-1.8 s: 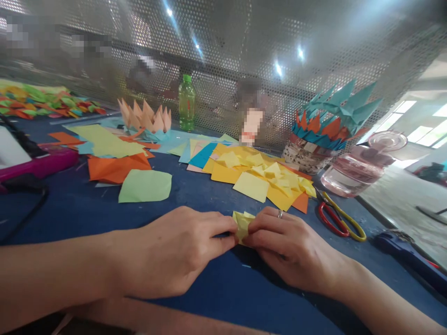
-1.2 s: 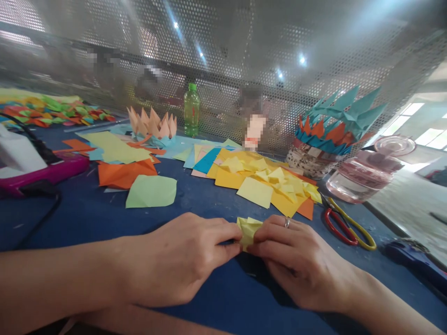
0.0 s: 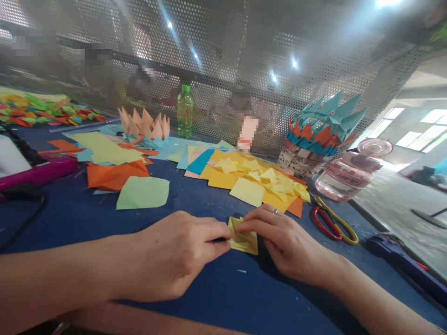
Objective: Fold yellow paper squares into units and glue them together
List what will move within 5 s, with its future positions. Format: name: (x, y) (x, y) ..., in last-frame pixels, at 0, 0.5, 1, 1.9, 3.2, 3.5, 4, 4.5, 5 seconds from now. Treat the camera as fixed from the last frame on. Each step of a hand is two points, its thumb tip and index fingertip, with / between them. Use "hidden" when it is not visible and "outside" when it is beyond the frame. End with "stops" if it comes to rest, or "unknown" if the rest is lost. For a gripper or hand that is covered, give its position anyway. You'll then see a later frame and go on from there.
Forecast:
left hand: (207, 250)/(234, 252) (208, 246)/(240, 238) (225, 258)/(240, 250) (234, 268)/(233, 255) (230, 271)/(243, 250) (230, 271)/(241, 252) (234, 266)/(240, 251) (231, 233)/(240, 234) (231, 220)/(232, 227)
right hand: (266, 234)/(240, 233) (254, 241)/(250, 248) (249, 240)/(246, 248) (258, 245)/(250, 256) (269, 257)/(249, 263) (268, 256)/(261, 265) (273, 227)/(258, 233) (253, 226)/(253, 226) (253, 227)/(254, 227)

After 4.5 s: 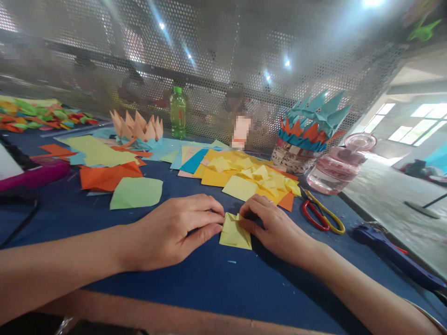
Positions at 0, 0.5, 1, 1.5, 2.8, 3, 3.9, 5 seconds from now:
folded yellow paper unit: (235, 232) (226, 227) (224, 235) (222, 236) (222, 232) (224, 228) (224, 231) (222, 223)
left hand: (218, 226)/(228, 227) (219, 214)/(219, 220) (212, 229)/(215, 234) (219, 247)/(210, 247) (217, 232)/(216, 228) (216, 225)/(215, 228) (213, 222)/(215, 228) (217, 226)/(218, 227)
right hand: (242, 220)/(243, 220) (241, 221)/(241, 220) (241, 229)/(234, 239) (231, 247)/(235, 251) (227, 232)/(230, 227) (229, 234)/(228, 220) (230, 228)/(228, 231) (230, 228)/(233, 234)

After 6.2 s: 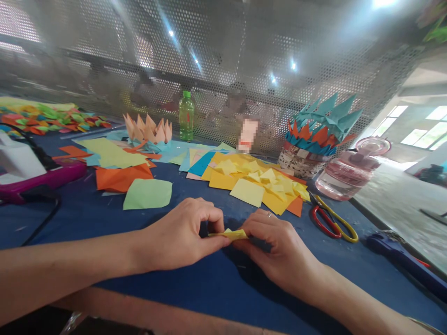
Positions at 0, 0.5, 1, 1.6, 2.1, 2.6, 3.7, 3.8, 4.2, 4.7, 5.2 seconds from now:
folded yellow paper unit: (233, 234) (234, 226) (233, 224) (231, 242) stops
left hand: (226, 237)/(215, 241) (221, 228)/(213, 237) (222, 227)/(211, 230) (228, 236)/(228, 233) (222, 240)/(221, 237) (222, 240)/(231, 229) (222, 232)/(227, 238) (221, 234)/(226, 242) (221, 234)/(225, 247) (216, 237)/(222, 249) (213, 237)/(220, 252)
right hand: (237, 240)/(243, 252) (242, 233)/(242, 241) (244, 232)/(239, 228) (237, 244)/(239, 228) (236, 244)/(237, 236) (236, 245)/(238, 239) (239, 243)/(236, 243) (239, 242)/(235, 242) (240, 239)/(233, 250) (252, 247)/(233, 254) (249, 243)/(237, 257)

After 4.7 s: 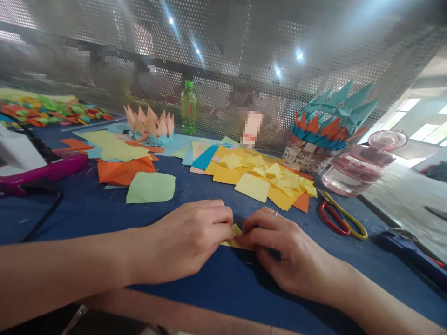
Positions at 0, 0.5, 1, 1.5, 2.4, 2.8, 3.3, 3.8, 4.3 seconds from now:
folded yellow paper unit: (235, 238) (237, 238) (237, 238) (237, 239) (230, 238) (242, 227) (244, 240) (244, 223) (296, 178)
left hand: (222, 232)/(228, 245) (219, 233)/(225, 247) (223, 240)/(226, 247) (219, 243)/(221, 246) (229, 217)/(234, 217) (230, 222)/(229, 229) (228, 236)/(234, 242) (236, 224)/(215, 232) (237, 222)/(212, 233)
right hand: (259, 243)/(239, 250) (256, 239)/(244, 253) (260, 239)/(252, 257) (259, 237)/(253, 257) (235, 238)/(246, 235) (246, 229)/(248, 227) (256, 227)/(252, 239) (254, 225)/(257, 235) (305, 177)/(297, 173)

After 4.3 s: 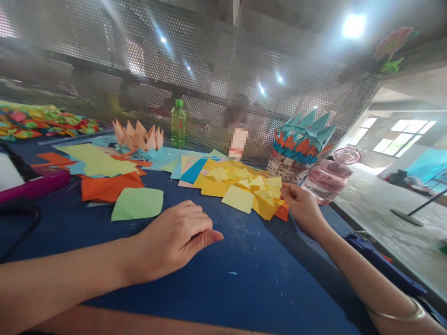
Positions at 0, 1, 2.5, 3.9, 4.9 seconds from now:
pale yellow paper square: (238, 199) (237, 199) (226, 224) (227, 218) (224, 224)
left hand: (221, 235)/(199, 246) (223, 233)/(199, 246) (211, 230)/(227, 204) (221, 224)/(215, 212) (217, 224)/(207, 236)
right hand: (283, 190)/(277, 186) (240, 210)/(242, 195) (245, 221)/(237, 224) (239, 215)/(252, 225) (234, 219)/(233, 218)

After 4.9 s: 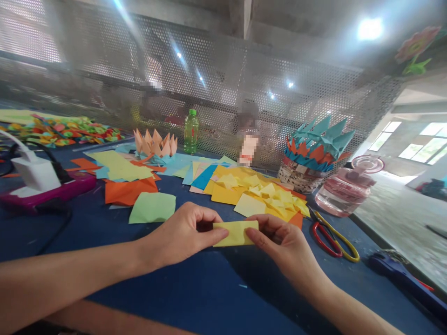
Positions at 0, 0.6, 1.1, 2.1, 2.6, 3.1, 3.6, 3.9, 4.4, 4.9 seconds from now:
pale yellow paper square: (235, 233) (232, 243) (232, 239) (235, 239) (242, 232) (240, 235) (236, 229) (233, 224) (235, 225) (236, 235)
left hand: (228, 232)/(218, 244) (232, 250)/(221, 262) (230, 249)/(215, 260) (228, 251)/(209, 254) (227, 245)/(211, 250) (237, 249)/(229, 233) (226, 240)/(214, 248) (224, 238)/(212, 245) (226, 238)/(210, 244) (229, 245)/(207, 250)
right hand: (246, 229)/(244, 226) (243, 238)/(242, 243) (234, 251)/(239, 241) (241, 248)/(241, 237) (247, 238)/(250, 225) (246, 243)/(249, 228) (249, 235)/(251, 217) (252, 230)/(255, 214) (255, 229)/(255, 214) (255, 232)/(249, 228)

